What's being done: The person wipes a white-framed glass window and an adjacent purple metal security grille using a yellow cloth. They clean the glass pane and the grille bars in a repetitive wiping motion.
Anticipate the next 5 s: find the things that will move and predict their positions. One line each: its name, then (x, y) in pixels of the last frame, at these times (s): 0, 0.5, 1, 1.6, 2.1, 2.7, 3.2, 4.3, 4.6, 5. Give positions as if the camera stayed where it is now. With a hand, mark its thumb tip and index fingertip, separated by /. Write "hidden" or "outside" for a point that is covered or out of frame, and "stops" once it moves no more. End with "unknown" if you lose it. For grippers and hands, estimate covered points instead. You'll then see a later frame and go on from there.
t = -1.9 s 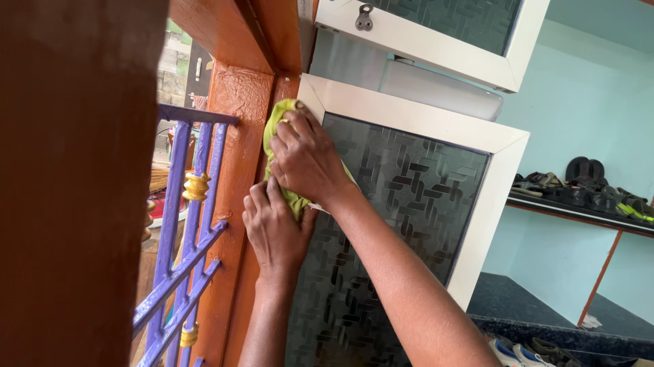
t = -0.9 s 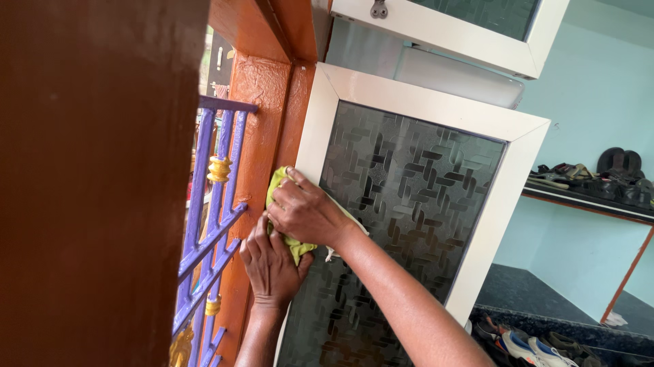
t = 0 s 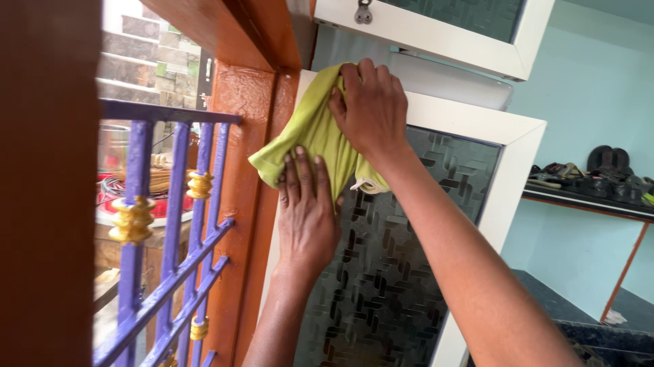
yellow cloth: (317, 133) (417, 145) (486, 165) (425, 216) (406, 191) (342, 164) (339, 171) (329, 168) (325, 171) (318, 216)
white-framed patterned glass window shutter: (378, 267) (387, 257) (386, 265) (373, 248) (361, 239) stops
left hand: (338, 191)/(313, 151) (418, 212)/(402, 166) (492, 244)/(474, 201) (403, 258)/(404, 233) (357, 233)/(368, 203) (365, 225)/(344, 187) (365, 219)/(356, 184) (375, 232)/(357, 198) (365, 242)/(348, 208) (354, 289)/(336, 256)
right hand: (338, 92)/(349, 79) (440, 97)/(451, 99) (527, 122)/(531, 116) (448, 203)/(479, 190) (424, 175)/(448, 158) (324, 165)/(342, 134) (344, 137)/(340, 128) (326, 165)/(329, 132) (323, 173)/(330, 138) (315, 214)/(318, 187)

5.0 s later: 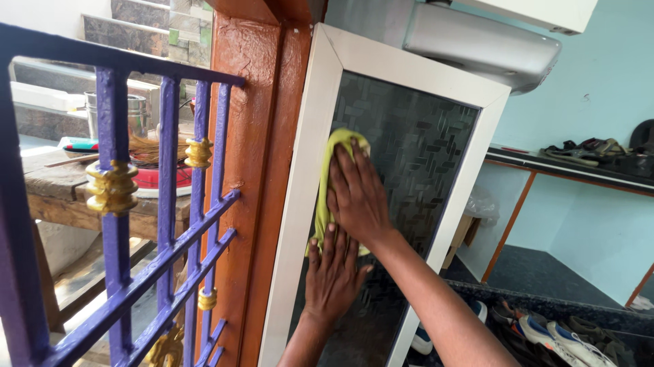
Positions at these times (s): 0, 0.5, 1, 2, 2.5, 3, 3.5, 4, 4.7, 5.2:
yellow cloth: (333, 189) (359, 141) (396, 154) (389, 216) (379, 244) (377, 172) (372, 174) (359, 227) (369, 263) (392, 255)
left hand: (369, 266)/(351, 231) (380, 214)/(371, 182) (396, 203)/(394, 192) (388, 259)/(392, 235) (367, 267)/(390, 240) (360, 215)/(359, 173) (354, 224)/(349, 186) (351, 278)/(338, 250) (365, 302)/(353, 273) (390, 288)/(386, 257)
right hand: (329, 186)/(333, 157) (360, 134)/(371, 97) (415, 138)/(445, 112) (408, 215)/(434, 202) (385, 276)/(411, 264) (382, 161)/(417, 143) (371, 158)/(412, 140) (349, 229)/(381, 202) (365, 260)/(394, 235) (398, 251)/(422, 228)

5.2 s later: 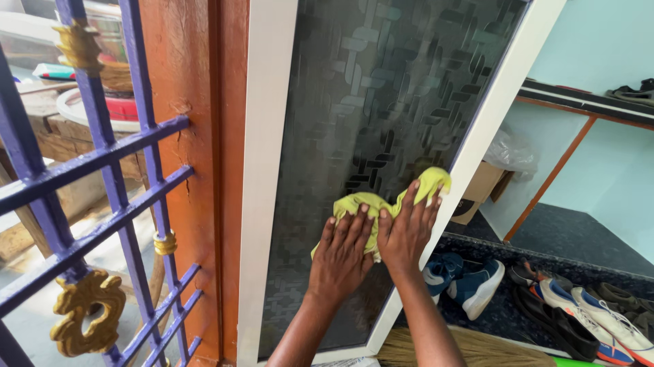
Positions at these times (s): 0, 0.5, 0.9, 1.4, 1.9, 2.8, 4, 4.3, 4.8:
yellow cloth: (376, 212) (358, 272) (342, 281) (301, 306) (296, 316) (317, 334) outside (325, 354) (336, 336)
left hand: (371, 251)/(369, 214) (345, 306)/(355, 273) (321, 309)/(334, 279) (271, 325)/(286, 294) (264, 340)/(282, 307) outside/(304, 336) outside outside/(309, 363) (308, 365)/(318, 331)
right hand: (384, 208)/(417, 180) (361, 277)/(388, 255) (344, 289)/(380, 265) (296, 324)/(338, 297) (301, 323)/(348, 307) (327, 335)/(368, 316) outside/(283, 365) (313, 357)/(343, 339) (344, 332)/(375, 315)

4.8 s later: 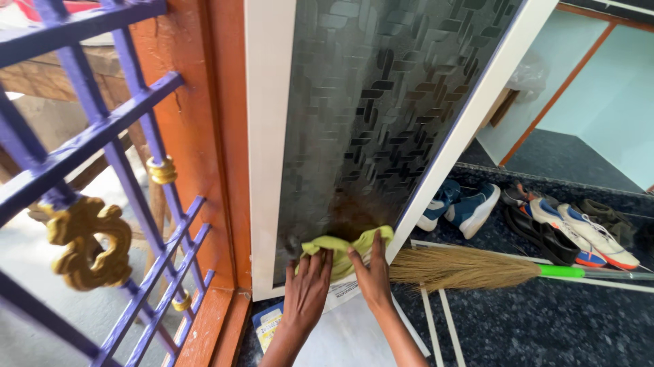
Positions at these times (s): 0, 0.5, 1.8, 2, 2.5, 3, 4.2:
yellow cloth: (342, 252) (270, 189) (174, 51) (191, 116) (185, 159) (193, 168) (15, 71)
white-framed patterned glass window shutter: (368, 66) (368, 66) (368, 66) (368, 66) (368, 66) (368, 66) (400, 105)
left hand: (318, 278)/(325, 247) (247, 241)/(234, 198) (223, 116)/(147, 66) (232, 157)/(180, 134) (198, 224)/(191, 187) (205, 210)/(182, 167) (40, 95)/(59, 74)
right hand: (350, 248)/(378, 231) (269, 201)/(314, 144) outside (125, 58)/(172, 49) (173, 122)/(179, 105) (166, 91)/(166, 77) (3, 5)/outside

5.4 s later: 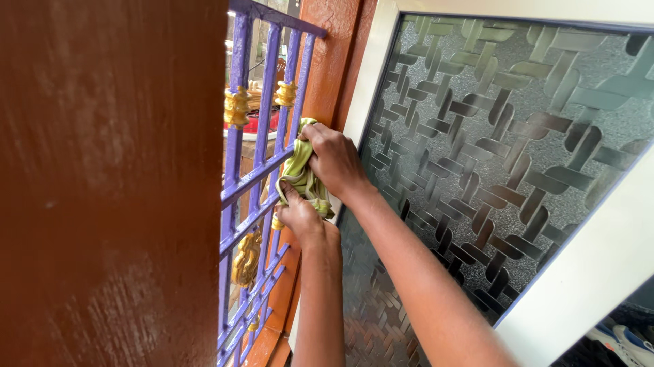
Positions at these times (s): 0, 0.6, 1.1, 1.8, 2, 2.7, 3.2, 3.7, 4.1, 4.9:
yellow cloth: (301, 175) (307, 162) (298, 178) (253, 249) (241, 313) (304, 180) (312, 165) (311, 164) (305, 159) (289, 167)
left hand: (282, 181)/(293, 173) (292, 169)/(285, 170) (281, 187)/(295, 169) (209, 282)/(220, 266) (187, 325)/(216, 278) (278, 190)/(297, 174) (294, 173)/(296, 171) (302, 170)/(312, 151) (302, 163)/(309, 153) (299, 160)/(308, 150)
right hand: (307, 148)/(305, 138) (312, 150)/(309, 143) (300, 161)/(303, 156) (240, 216)/(240, 207) (199, 268)/(201, 262) (304, 162)/(300, 155) (321, 147)/(320, 127) (316, 146)/(308, 137) (313, 157)/(298, 148) (291, 151)/(281, 149)

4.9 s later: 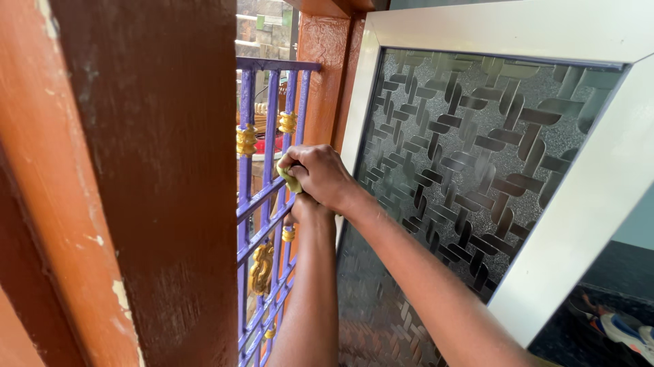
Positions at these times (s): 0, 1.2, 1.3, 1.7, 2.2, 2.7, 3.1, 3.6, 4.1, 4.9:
yellow cloth: (290, 179) (304, 176) (304, 175) (300, 192) (309, 183) (288, 73) (305, 75) (246, 82) (294, 108) (295, 152)
left hand: (299, 173)/(306, 163) (307, 181)/(314, 187) (304, 182)/(312, 183) (311, 186)/(314, 188) (314, 179)/(312, 179) (308, 99)/(267, 97) (317, 139)/(294, 143) (335, 148)/(325, 151) (324, 158)/(322, 160) (310, 181)/(303, 184)
right hand: (291, 165)/(283, 164) (314, 161)/(313, 153) (314, 164)/(317, 155) (305, 177)/(304, 180) (305, 185)/(310, 165) (300, 64)/(284, 25) (221, 84)/(206, 69) (235, 82)/(234, 50) (301, 91)/(309, 65) (304, 144)/(302, 140)

